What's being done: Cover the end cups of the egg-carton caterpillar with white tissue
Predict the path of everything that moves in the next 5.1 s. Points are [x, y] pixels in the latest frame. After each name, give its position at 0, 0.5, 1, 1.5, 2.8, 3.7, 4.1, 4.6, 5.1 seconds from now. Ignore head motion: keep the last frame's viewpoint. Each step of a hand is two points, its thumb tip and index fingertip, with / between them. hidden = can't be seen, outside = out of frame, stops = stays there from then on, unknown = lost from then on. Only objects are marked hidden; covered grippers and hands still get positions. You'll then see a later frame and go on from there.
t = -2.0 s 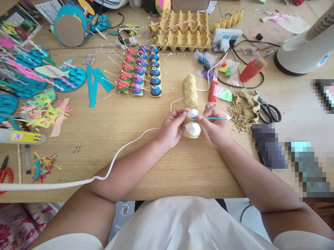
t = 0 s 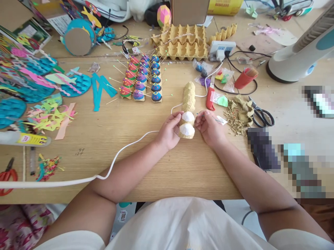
yellow egg-carton strip with white end cups: [188, 110] [188, 103] [191, 97] [196, 96] [192, 95] [191, 98] [191, 100] [190, 103] [190, 105]
left hand: [184, 110]/[182, 110] [187, 112]/[184, 110] stops
right hand: [206, 105]/[201, 114] [200, 111]/[193, 116] [197, 115]/[194, 117] [199, 116]/[193, 119] [197, 116]/[192, 119] [196, 117]/[192, 118] [196, 115]/[191, 117] [197, 112]/[190, 114] [195, 115]/[189, 117]

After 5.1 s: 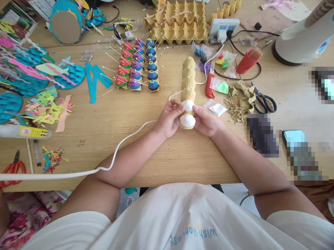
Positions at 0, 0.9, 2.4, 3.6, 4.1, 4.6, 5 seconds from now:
yellow egg-carton strip with white end cups: [188, 92] [187, 90] [186, 91] [187, 83] [188, 76] [186, 70] [186, 70]
left hand: [187, 101]/[178, 101] [188, 100]/[180, 100] [188, 100]/[179, 99] [187, 103]/[182, 101] [187, 104]/[179, 102] [190, 108]/[179, 103] [193, 109]/[180, 103]
right hand: [194, 102]/[188, 106] [194, 102]/[193, 106] [194, 102]/[194, 107] [197, 102]/[197, 109] [198, 101]/[195, 109] [193, 106]/[196, 112] [192, 106]/[196, 113]

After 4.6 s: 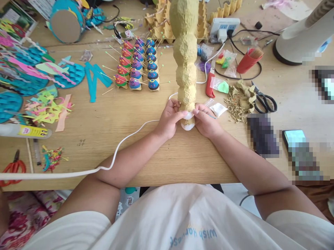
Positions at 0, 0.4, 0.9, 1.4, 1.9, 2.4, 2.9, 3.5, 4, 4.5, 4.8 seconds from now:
yellow egg-carton strip with white end cups: [186, 69] [186, 69] [187, 69] [187, 70] [187, 70] [187, 82] [187, 88] [187, 92] stops
thin blue sculpting tool: [205, 113] [206, 114] [205, 114] [203, 114] [203, 113] [207, 113] [207, 113] [207, 112] [206, 102] [210, 109] [208, 102]
left hand: [191, 107]/[179, 103] [194, 109]/[180, 102] [189, 103]/[179, 103] [190, 104]/[179, 102] [189, 103]/[179, 101] [191, 104]/[179, 100] [183, 97]/[180, 99] [182, 96]/[181, 97] [181, 98]/[180, 91] [184, 104]/[186, 97] [183, 104]/[188, 96]
right hand: [194, 106]/[197, 112] [192, 106]/[196, 112] [193, 104]/[196, 111] [190, 108]/[195, 111] [190, 108]/[195, 110] [194, 102]/[194, 109] [196, 100]/[194, 106] [193, 103]/[193, 107] [211, 88]/[204, 99] [198, 100]/[203, 101] [196, 97]/[202, 101]

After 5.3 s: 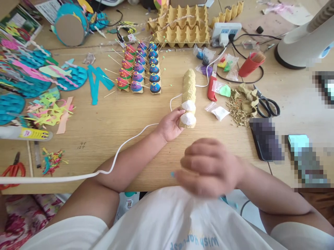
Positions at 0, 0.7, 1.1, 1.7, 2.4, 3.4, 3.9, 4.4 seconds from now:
thin blue sculpting tool: [174, 174] [222, 157] [210, 107] [208, 108] [206, 109] [205, 110] [209, 108] [206, 109]
right hand: [179, 177]/[186, 181] [197, 152]/[197, 155] [199, 102]/[201, 106] [199, 104]/[204, 108] [197, 104]/[203, 108] [197, 106]/[204, 108] [201, 105]/[205, 108] [196, 106]/[202, 109]

